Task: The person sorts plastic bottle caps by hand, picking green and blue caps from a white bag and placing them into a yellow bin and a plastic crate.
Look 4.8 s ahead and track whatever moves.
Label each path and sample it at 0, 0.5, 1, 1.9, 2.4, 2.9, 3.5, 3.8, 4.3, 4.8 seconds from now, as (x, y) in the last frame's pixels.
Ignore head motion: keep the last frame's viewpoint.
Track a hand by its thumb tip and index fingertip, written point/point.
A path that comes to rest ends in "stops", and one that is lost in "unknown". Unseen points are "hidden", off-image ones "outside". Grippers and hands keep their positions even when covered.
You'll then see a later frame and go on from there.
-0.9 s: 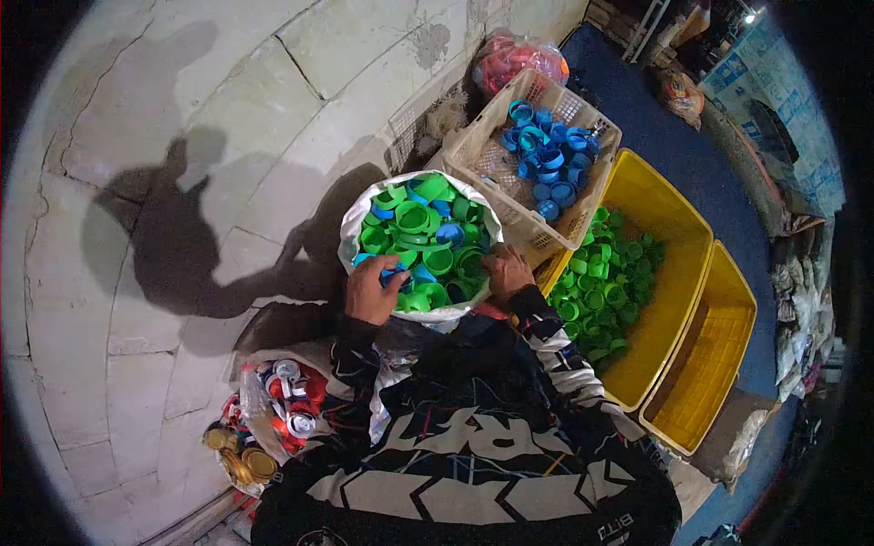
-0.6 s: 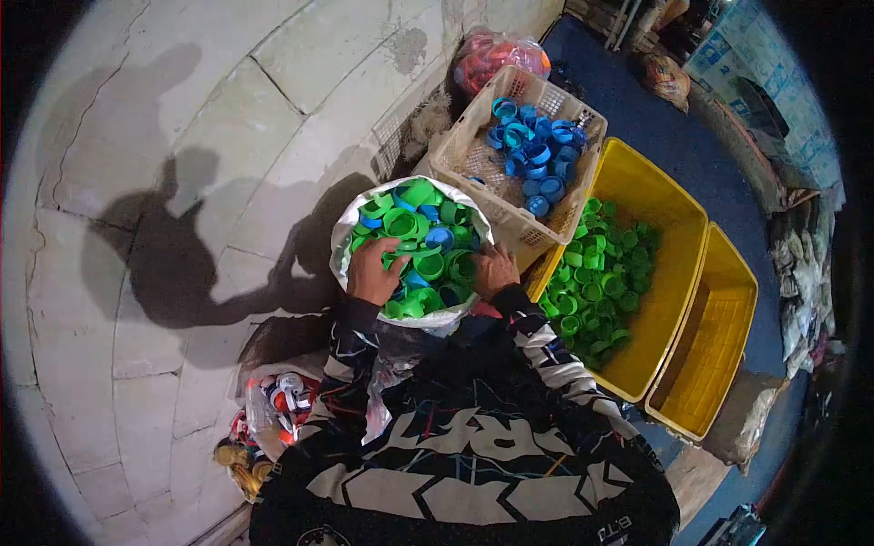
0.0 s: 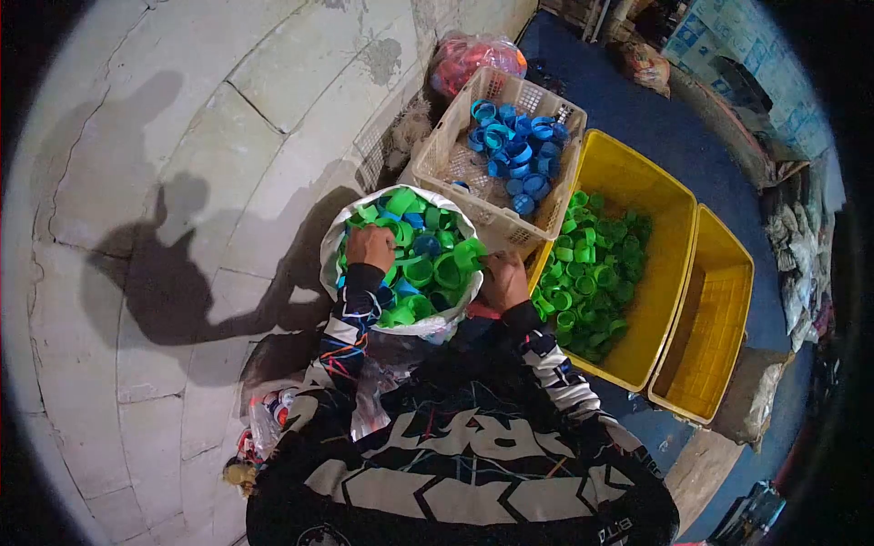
green plastic cap: (468, 254) (520, 260) (649, 281) hidden hidden hidden hidden hidden hidden hidden
green plastic cap: hidden (451, 235) (638, 260) hidden hidden hidden hidden hidden hidden hidden
blue plastic cap: hidden hidden hidden (377, 303) (381, 301) (356, 296) (437, 248) (492, 182) hidden hidden
blue plastic cap: (426, 246) (426, 246) (426, 246) (426, 246) (426, 246) (425, 246) (474, 223) (517, 190) hidden hidden
light blue plastic cap: hidden hidden hidden hidden hidden hidden hidden hidden (409, 288) (379, 300)
left hand: (391, 246)/(387, 243) (450, 250)/(444, 244) (616, 290)/(625, 268) (415, 322)/(409, 312) (385, 306)/(382, 293) (367, 309)/(360, 303) (443, 261)/(436, 255) (494, 200)/(492, 187) (409, 222)/(402, 212) (375, 315)/(380, 300)
right hand: (482, 272)/(478, 259) (523, 286)/(527, 277) (632, 300)/(644, 295) (487, 284)/(483, 274) (450, 260)/(441, 252) (440, 250)/(426, 241) (490, 237)/(489, 222) (528, 209)/(528, 190) (512, 242)/(518, 226) (463, 274)/(465, 259)

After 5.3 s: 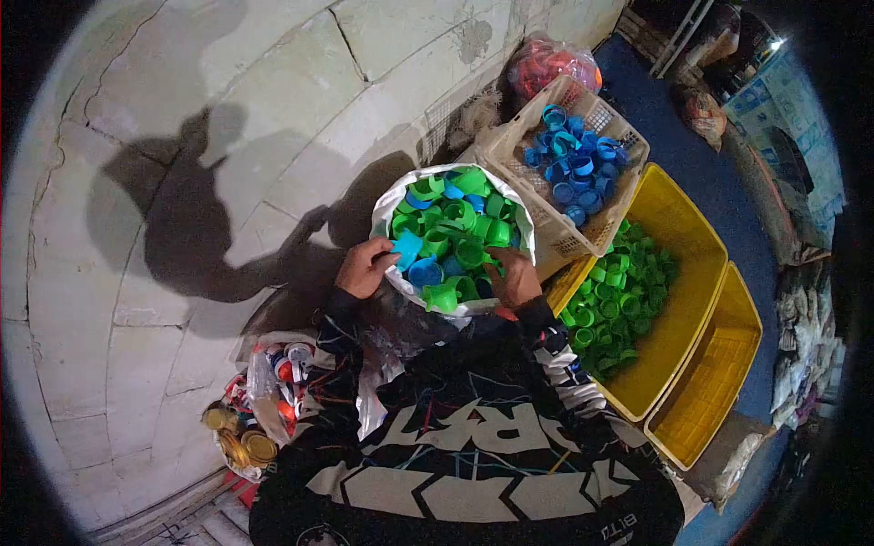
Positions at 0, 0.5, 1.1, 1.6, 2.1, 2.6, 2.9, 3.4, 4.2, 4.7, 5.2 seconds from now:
light blue plastic cap: (406, 248) (369, 257) (407, 243) (599, 303) (617, 234) hidden hidden hidden hidden hidden hidden
blue plastic cap: (425, 273) (421, 273) (460, 229) (628, 316) (648, 253) hidden hidden hidden hidden hidden hidden
large green plastic cap: hidden hidden hidden hidden hidden hidden (474, 251) (474, 251) (481, 222) (632, 284) hidden
large green plastic cap: (500, 260) (500, 260) (500, 260) (500, 260) (500, 260) (500, 260) (500, 260) (500, 260) (520, 258) (655, 320) hidden
left hand: (396, 258)/(389, 252) (363, 270)/(360, 272) (401, 255)/(396, 254) (595, 318)/(593, 310) (615, 254)/(615, 248) (472, 195)/(467, 182) (457, 190)/(465, 180) (466, 178)/(462, 178) (478, 241)/(474, 232) (628, 297)/(630, 287) (612, 306)/(609, 292)
right hand: (489, 269)/(486, 252) (441, 278)/(436, 279) (475, 250)/(475, 243) (610, 333)/(613, 329) (633, 270)/(635, 267) (573, 246)/(579, 233) (518, 275)/(521, 261) (503, 290)/(507, 278) (526, 284)/(524, 274) (642, 340)/(647, 330) (622, 320)/(633, 307)

